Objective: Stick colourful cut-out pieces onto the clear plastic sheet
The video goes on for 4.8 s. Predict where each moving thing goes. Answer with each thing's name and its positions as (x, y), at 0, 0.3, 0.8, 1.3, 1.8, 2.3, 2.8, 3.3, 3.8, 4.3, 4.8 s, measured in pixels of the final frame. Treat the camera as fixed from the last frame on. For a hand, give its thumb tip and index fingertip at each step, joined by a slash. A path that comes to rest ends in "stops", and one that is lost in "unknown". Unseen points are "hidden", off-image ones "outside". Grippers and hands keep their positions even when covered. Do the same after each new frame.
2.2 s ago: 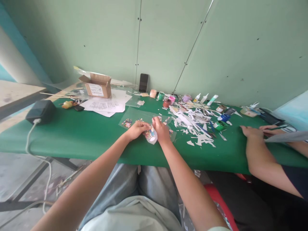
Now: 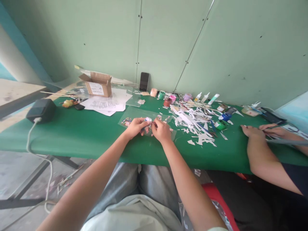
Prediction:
colourful cut-out figure in clear plastic: (147, 123) (147, 124) (147, 124) (148, 124) (147, 125) (148, 126) (148, 126) (148, 126) (148, 126) (148, 127) (139, 117)
left hand: (152, 121)/(148, 127) (152, 123)/(148, 129) (152, 124)/(146, 128) (152, 124)/(147, 128) (153, 125)/(148, 131) (152, 124)/(148, 130) (152, 124)/(147, 130) (152, 124)/(148, 129) (152, 126)/(148, 131) (152, 126)/(148, 131) (141, 113)/(140, 110)

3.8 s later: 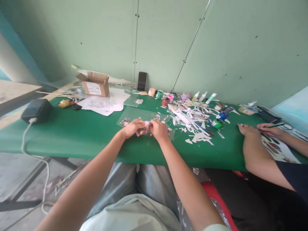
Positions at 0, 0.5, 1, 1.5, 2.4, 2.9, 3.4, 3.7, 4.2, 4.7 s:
colourful cut-out figure in clear plastic: (146, 126) (146, 126) (137, 116) (132, 111) (139, 115) (142, 122) (142, 126) (141, 124) (141, 121) (142, 121)
small dark metal hand tool: hidden hidden (153, 122) (158, 117) (157, 115) (153, 118) (151, 121) (150, 121) (152, 123) (156, 122)
left hand: (150, 125)/(146, 130) (150, 126)/(146, 131) (139, 113)/(138, 110) (133, 112)/(131, 104) (143, 114)/(143, 116) (148, 120)/(144, 121) (147, 121)/(145, 124) (147, 119)/(143, 123) (145, 116)/(143, 119) (150, 125)/(146, 126)
right hand: (150, 125)/(149, 127) (153, 122)/(152, 124) (152, 121)/(152, 124) (159, 116)/(155, 119) (154, 117)/(153, 119) (153, 119)/(150, 121) (149, 122)/(147, 123) (149, 122)/(146, 122) (149, 123)/(148, 124) (152, 121)/(154, 126)

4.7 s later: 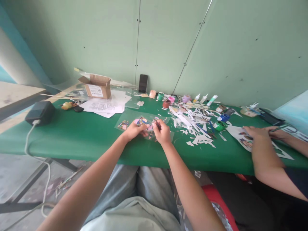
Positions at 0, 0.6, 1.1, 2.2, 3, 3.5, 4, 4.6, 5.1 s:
colourful cut-out figure in clear plastic: (143, 123) (151, 123) (149, 124) (143, 125) (146, 126) (147, 127) (146, 124) stops
left hand: (151, 127)/(147, 128) (150, 128)/(148, 122) (152, 125)/(149, 129) (149, 122)/(147, 128) (151, 127)/(147, 131) (152, 129)/(147, 134) (150, 124)/(147, 129) (149, 120)/(146, 127) (149, 123)/(147, 129)
right hand: (154, 124)/(155, 128) (158, 121)/(159, 127) (159, 122)/(155, 119) (153, 127)/(149, 126) (151, 127)/(149, 129) (153, 126)/(150, 128) (150, 125)/(148, 125) stops

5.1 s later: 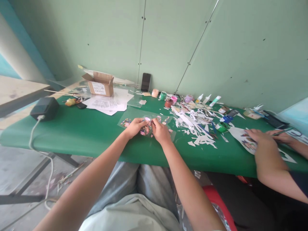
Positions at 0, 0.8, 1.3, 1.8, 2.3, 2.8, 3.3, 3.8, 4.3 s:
right hand: (152, 123)/(150, 123) (152, 125)/(150, 125) (152, 124)/(150, 125) (153, 125)/(151, 126) (153, 124)/(151, 125) (153, 125)/(150, 125) (153, 124)/(152, 123) (159, 119)/(156, 119) (160, 118)/(159, 122)

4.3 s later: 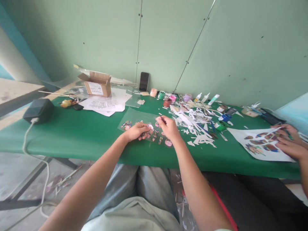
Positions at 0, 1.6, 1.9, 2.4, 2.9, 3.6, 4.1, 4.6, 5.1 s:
colourful cut-out figure in clear plastic: (150, 128) (152, 120) (146, 125) (136, 133) (135, 133) (135, 131) (134, 132) (132, 135) (130, 133)
left hand: (154, 127)/(150, 133) (156, 123)/(151, 119) (147, 123)/(144, 118) (155, 131)/(145, 152) (156, 132)/(152, 160) (159, 133)/(151, 158) (150, 133)/(146, 157) (156, 138)/(143, 159) (146, 133)/(143, 155)

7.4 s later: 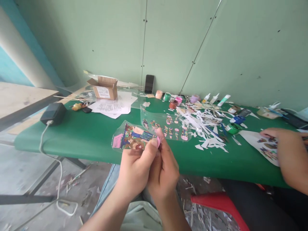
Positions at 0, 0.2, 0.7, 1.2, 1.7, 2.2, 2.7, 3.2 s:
left hand: (156, 139)/(152, 157) (156, 139)/(150, 157) (153, 140)/(148, 157) (154, 143)/(149, 156) (158, 140)/(148, 161) (160, 145)/(155, 161) (155, 141)/(150, 160) (155, 141)/(149, 162)
right hand: (156, 151)/(162, 127) (155, 152)/(160, 128) (155, 153)/(154, 131) (156, 154)/(152, 133) (158, 153)/(158, 131) (160, 154)/(163, 132) (157, 156)/(155, 133) (157, 154)/(156, 133)

